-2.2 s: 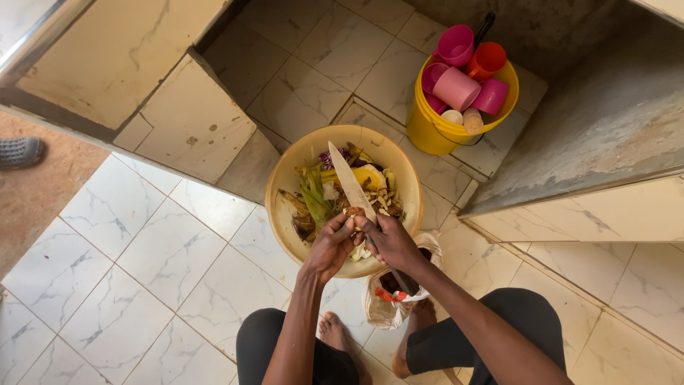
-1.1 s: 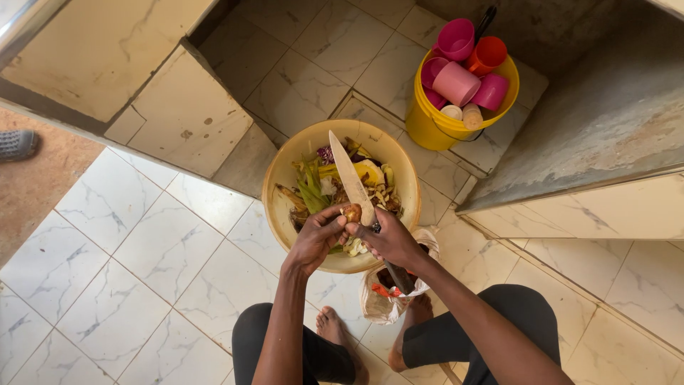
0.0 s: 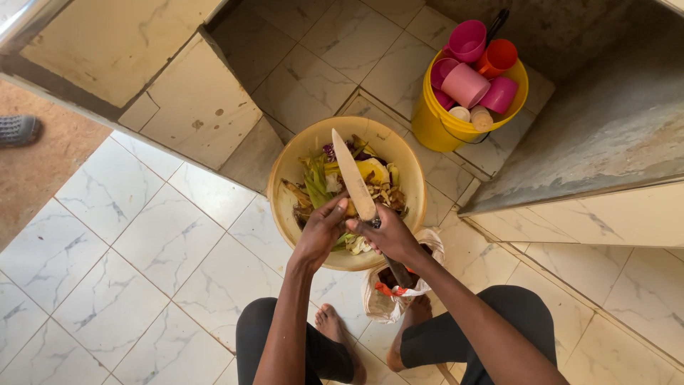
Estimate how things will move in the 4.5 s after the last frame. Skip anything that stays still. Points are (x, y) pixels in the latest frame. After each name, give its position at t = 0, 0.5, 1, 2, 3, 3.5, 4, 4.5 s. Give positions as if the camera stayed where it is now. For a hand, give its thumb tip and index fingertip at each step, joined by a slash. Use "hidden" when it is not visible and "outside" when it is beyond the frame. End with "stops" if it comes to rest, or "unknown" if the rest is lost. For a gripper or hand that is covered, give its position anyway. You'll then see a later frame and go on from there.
large kitchen knife with black handle: (367, 207) (377, 202) (375, 203) (372, 199) (368, 205) (370, 201) (375, 194) (357, 210)
small brown potato: (351, 211) (357, 209) (358, 207) (358, 204) (356, 211) (357, 204) (365, 199) (356, 213)
left hand: (348, 201)/(356, 186) (348, 205)/(360, 192) (351, 207)/(354, 191) (343, 199)/(355, 188) (351, 212)/(359, 197) (357, 211)/(354, 195) (367, 210)/(357, 196) (355, 206)/(365, 193)
right hand: (351, 222)/(364, 227) (359, 212)/(372, 225) (363, 209)/(374, 226) (366, 205)/(373, 227) (361, 210)/(369, 228) (364, 207)/(371, 227) (368, 200)/(365, 221) (342, 217)/(358, 231)

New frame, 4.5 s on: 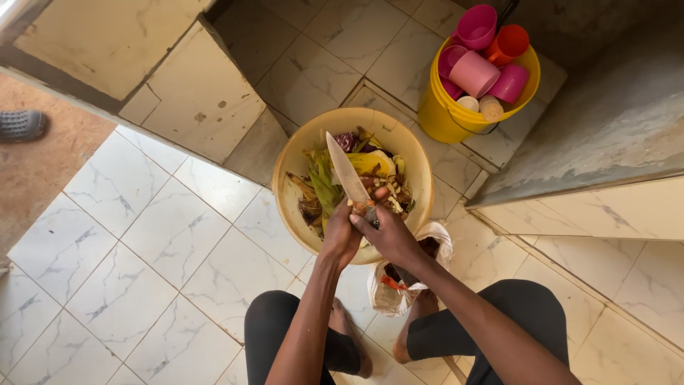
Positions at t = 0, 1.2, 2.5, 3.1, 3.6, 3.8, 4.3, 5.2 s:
large kitchen knife with black handle: (362, 203) (360, 204) (397, 204) (441, 206) (443, 174) (439, 174) (421, 178) (387, 213)
left hand: (360, 198)/(370, 186) (341, 192)/(348, 175) unknown
right hand: (347, 210)/(363, 224) (352, 213)/(366, 225) (398, 200)/(395, 216) (434, 205)/(437, 224) (434, 176)/(439, 203) (432, 174)/(436, 201) (419, 180)/(424, 191) (371, 220)/(377, 219)

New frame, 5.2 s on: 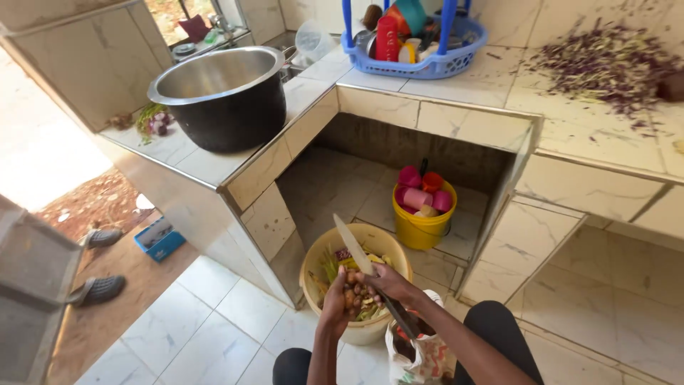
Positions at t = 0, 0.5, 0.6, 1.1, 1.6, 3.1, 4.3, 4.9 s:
large kitchen knife with black handle: (369, 272) (364, 278) (361, 269) (355, 268) (364, 266) stops
left hand: (342, 269)/(356, 284) (339, 272)/(349, 283) (336, 270)/(349, 280) (331, 265)/(349, 273) (339, 262)/(358, 271) (346, 267)/(352, 280) (341, 266)/(360, 276) (348, 264)/(365, 261)
right hand: (356, 276)/(362, 279) (345, 280)/(348, 277) (344, 276)/(347, 270) (338, 277)/(342, 274) (352, 268)/(366, 280) (351, 276)/(356, 283) (351, 272)/(353, 281) (354, 270)/(356, 281)

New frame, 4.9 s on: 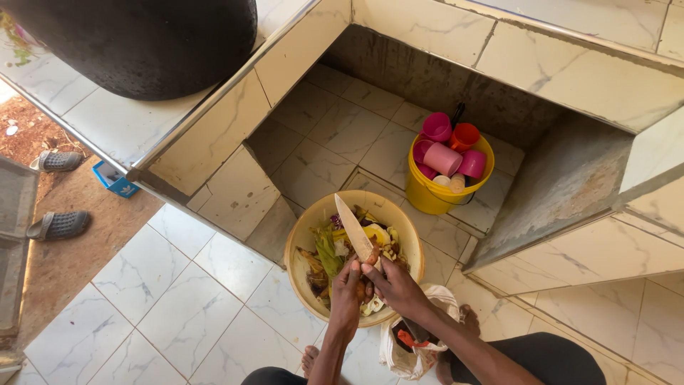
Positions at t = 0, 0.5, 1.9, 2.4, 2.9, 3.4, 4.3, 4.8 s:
handful of small brown potatoes: (366, 281) (363, 280) (361, 274) (360, 274) (360, 269) (360, 276) (359, 271) (354, 269)
left hand: (358, 261)/(375, 256) (358, 261)/(374, 256) (359, 265)/(369, 256) (360, 270)/(369, 261) (357, 262)/(365, 255) (358, 264)/(365, 257) (352, 264)/(361, 253) (353, 267)/(352, 254)
right hand: (364, 266)/(367, 277) (364, 267)/(364, 275) (363, 267)/(363, 261) (362, 270)/(369, 274) (364, 263)/(362, 263) (362, 266)/(362, 277) (359, 267)/(370, 271) (360, 269)/(361, 280)

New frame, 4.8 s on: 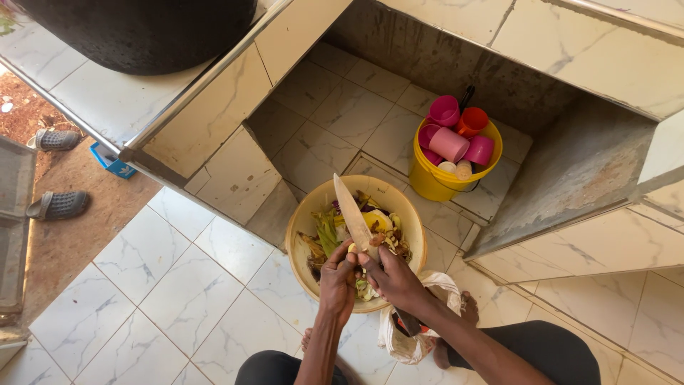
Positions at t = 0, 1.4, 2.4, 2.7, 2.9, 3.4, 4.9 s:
left hand: (354, 254)/(353, 241) (352, 258)/(358, 246) (350, 244)/(355, 261) (352, 247)/(358, 263) (353, 248)/(358, 265) (347, 249)/(366, 238) (352, 263)/(363, 266)
right hand: (361, 257)/(362, 267) (358, 260)/(361, 258) (351, 264)/(351, 247) (355, 261)/(358, 255) (356, 260)/(359, 249) (361, 255)/(354, 260) (359, 266)/(371, 272)

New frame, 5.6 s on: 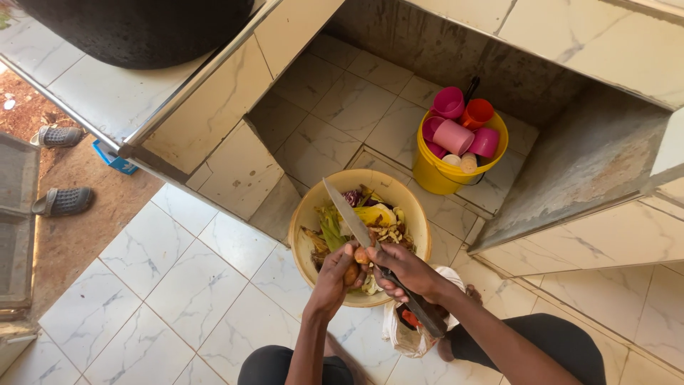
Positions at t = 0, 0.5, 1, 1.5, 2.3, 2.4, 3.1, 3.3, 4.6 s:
large kitchen knife with black handle: (372, 251) (372, 246) (372, 242) (371, 244) (377, 241) (376, 241) (378, 237) (375, 239) (369, 233)
handful of small brown potatoes: (357, 263) (359, 259) (355, 253) (355, 253) (358, 255) (358, 255) (361, 252) (362, 253) (325, 246)
left hand: (352, 246)/(366, 261) (356, 246)/(372, 249) (349, 244)/(361, 241) (350, 247)/(358, 237) (358, 251)/(362, 242) (357, 251)/(361, 243) (353, 249)/(359, 233) (354, 252)/(361, 234) (327, 239)/(323, 229)
right hand: (367, 252)/(363, 267) (364, 256)/(374, 267) (358, 251)/(360, 240) (359, 251)/(366, 256) (365, 251)/(373, 258) (365, 251)/(376, 261) (369, 240)/(376, 264) (371, 243)/(382, 262) (365, 240)/(377, 229)

